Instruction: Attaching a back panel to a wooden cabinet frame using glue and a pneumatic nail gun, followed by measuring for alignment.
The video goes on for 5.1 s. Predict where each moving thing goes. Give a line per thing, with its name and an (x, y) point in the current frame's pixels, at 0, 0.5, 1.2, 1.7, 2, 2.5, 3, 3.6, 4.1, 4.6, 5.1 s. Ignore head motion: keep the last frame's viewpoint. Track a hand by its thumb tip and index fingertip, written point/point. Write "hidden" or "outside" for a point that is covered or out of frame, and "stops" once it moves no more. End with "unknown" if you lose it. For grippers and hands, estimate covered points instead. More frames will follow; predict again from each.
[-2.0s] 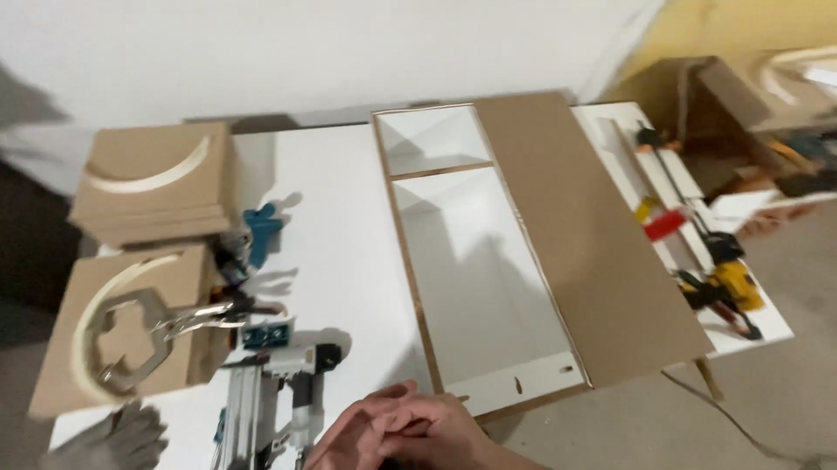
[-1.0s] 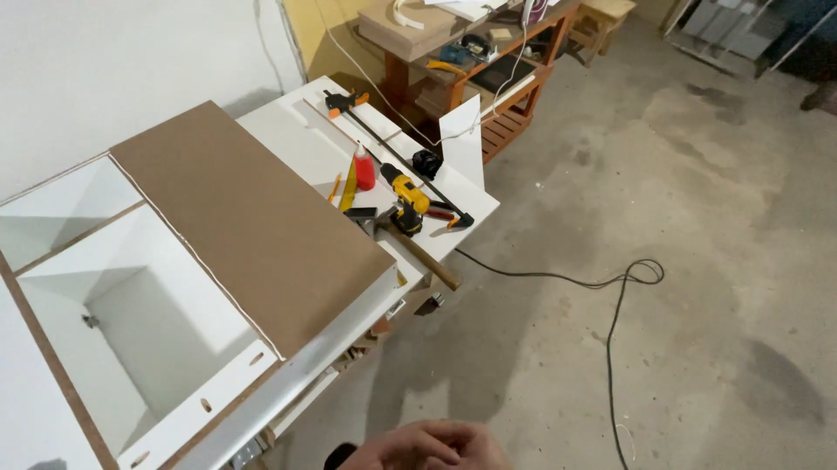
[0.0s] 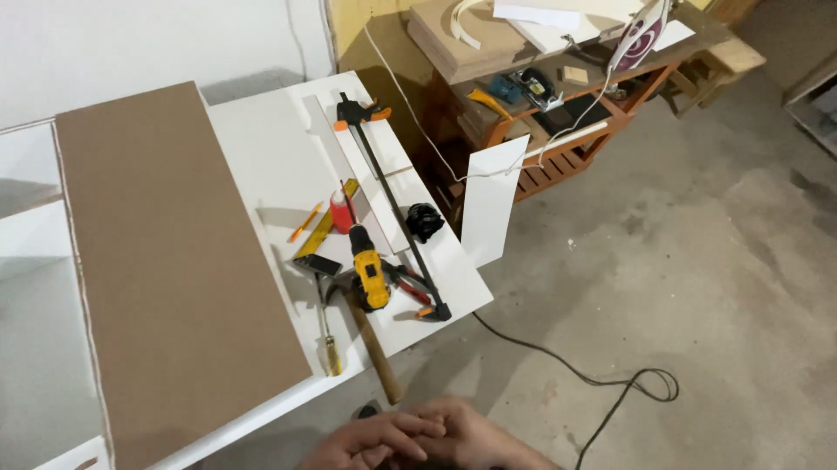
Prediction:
left hand: (392, 456)/(421, 456) (486, 344)/(496, 330) (407, 417)/(357, 402) outside unknown
right hand: (401, 449)/(396, 436) (491, 342)/(486, 346) (487, 366)/(392, 404) outside outside outside outside outside outside outside outside

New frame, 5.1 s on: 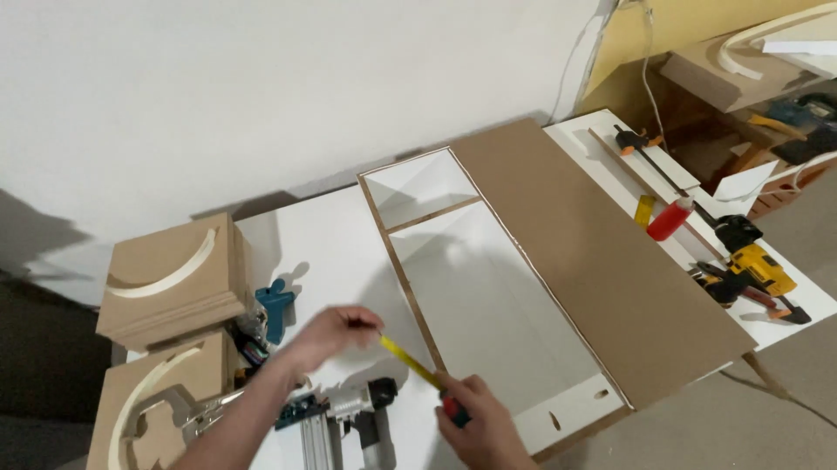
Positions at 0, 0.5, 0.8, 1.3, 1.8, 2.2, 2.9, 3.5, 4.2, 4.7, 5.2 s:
teal tape measure with yellow blade: (454, 410) (485, 317) (480, 297) stops
left hand: (376, 338)/(383, 330) (396, 159)/(401, 157) (399, 159)/(407, 160) stops
right hand: (440, 413)/(437, 376) (473, 312)/(482, 298) (465, 287)/(474, 277) stops

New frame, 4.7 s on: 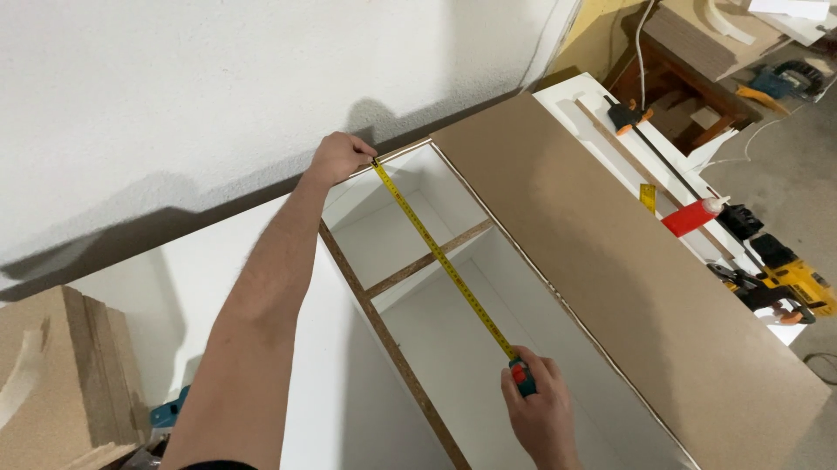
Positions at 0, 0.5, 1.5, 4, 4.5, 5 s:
teal tape measure with yellow blade: (522, 377) (521, 374) outside hidden outside outside
red glue bottle: (689, 217) (689, 217) hidden (641, 209) (695, 162) (783, 143)
left hand: (370, 157)/(375, 157) (369, 157)/(375, 157) outside unknown
right hand: (507, 370)/(513, 351) (506, 369)/(512, 350) outside (635, 225)/(655, 207) (727, 186)/(740, 161) outside

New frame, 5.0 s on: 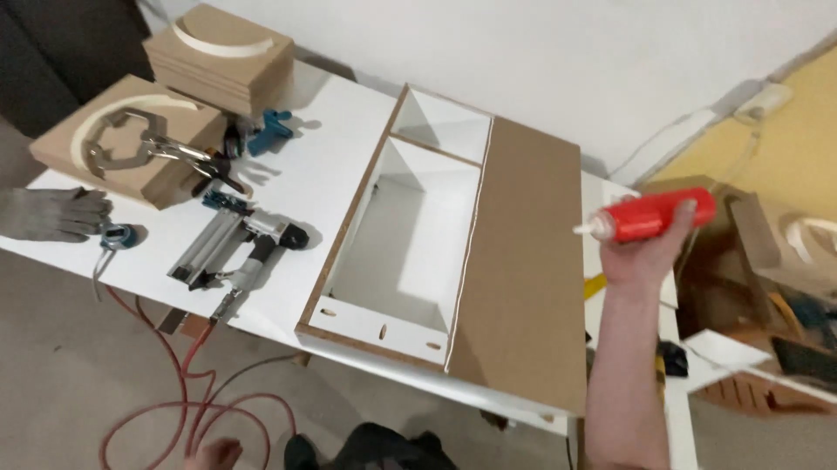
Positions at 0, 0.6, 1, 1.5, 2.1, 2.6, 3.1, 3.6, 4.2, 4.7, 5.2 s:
red glue bottle: (653, 215) (533, 157) (526, 71) (495, 84) (475, 33) (466, 26) (466, 27) (466, 31) (420, 41) (422, 51) (419, 54)
left hand: (236, 438)/(235, 437) (282, 274)/(281, 279) (311, 270)/(313, 269) (310, 266)/(305, 265) (311, 272)/(305, 272) (310, 273)/(306, 270) (308, 273)/(305, 273) (308, 275)/(305, 274) (309, 288)/(306, 283) stops
right hand: (679, 205)/(645, 195) (519, 147)/(542, 159) (520, 60)/(535, 66) (490, 70)/(502, 76) (465, 23)/(479, 31) (456, 18)/(474, 22) (456, 19)/(472, 23) (456, 23)/(473, 26) (409, 33)/(426, 37) (413, 40)/(430, 47) (412, 45)/(424, 50)

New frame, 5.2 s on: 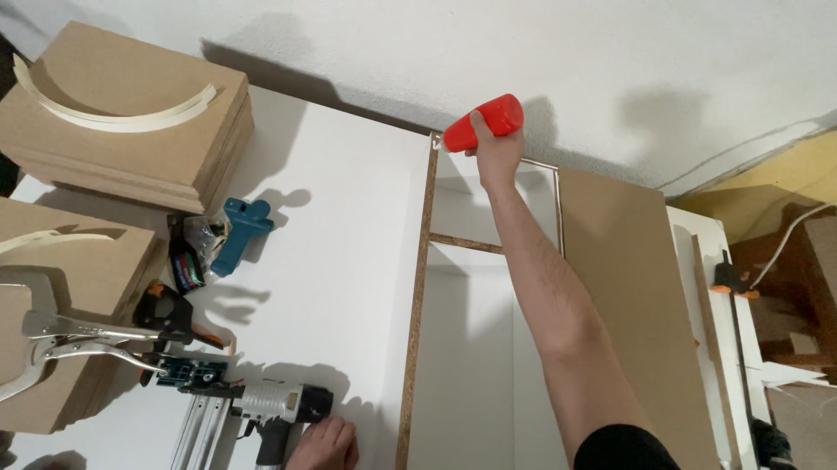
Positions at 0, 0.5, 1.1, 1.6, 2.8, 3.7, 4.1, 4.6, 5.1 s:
red glue bottle: (481, 124) (483, 160) (477, 213) (478, 261) (470, 448) outside outside outside outside
left hand: (349, 444)/(345, 440) (353, 440)/(348, 437) (353, 439)/(348, 436) (353, 441)/(350, 434) outside outside outside outside outside
right hand: (473, 115)/(487, 114) (474, 152)/(485, 149) (467, 204)/(477, 203) (465, 254)/(478, 247) (454, 442)/(479, 428) outside outside outside outside

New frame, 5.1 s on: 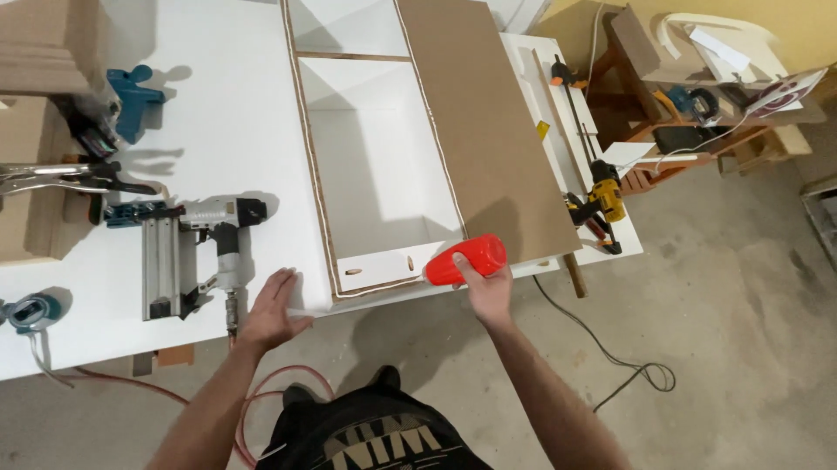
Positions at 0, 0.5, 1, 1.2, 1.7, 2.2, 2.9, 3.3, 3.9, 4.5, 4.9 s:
red glue bottle: (466, 260) (509, 249) (518, 250) (537, 231) (488, 83) (336, 1) (332, 8) (356, 10) (406, 16) (443, 21) (444, 9)
left hand: (311, 322)/(293, 277) (315, 323)/(295, 277) (312, 323)/(294, 278) (312, 319)/(294, 278) (311, 285)/(304, 273) (311, 278)/(299, 266) (312, 282)/(298, 268) (312, 283)/(298, 271) (309, 286)/(296, 272) stops
right hand: (454, 256)/(469, 249) (500, 247)/(512, 244) (507, 248)/(520, 243) (531, 227)/(548, 222) (484, 69)/(503, 62) outside (320, 2)/outside (345, 4)/(357, 2) (397, 11)/(409, 7) (436, 15)/(447, 13) (432, 13)/(447, 8)

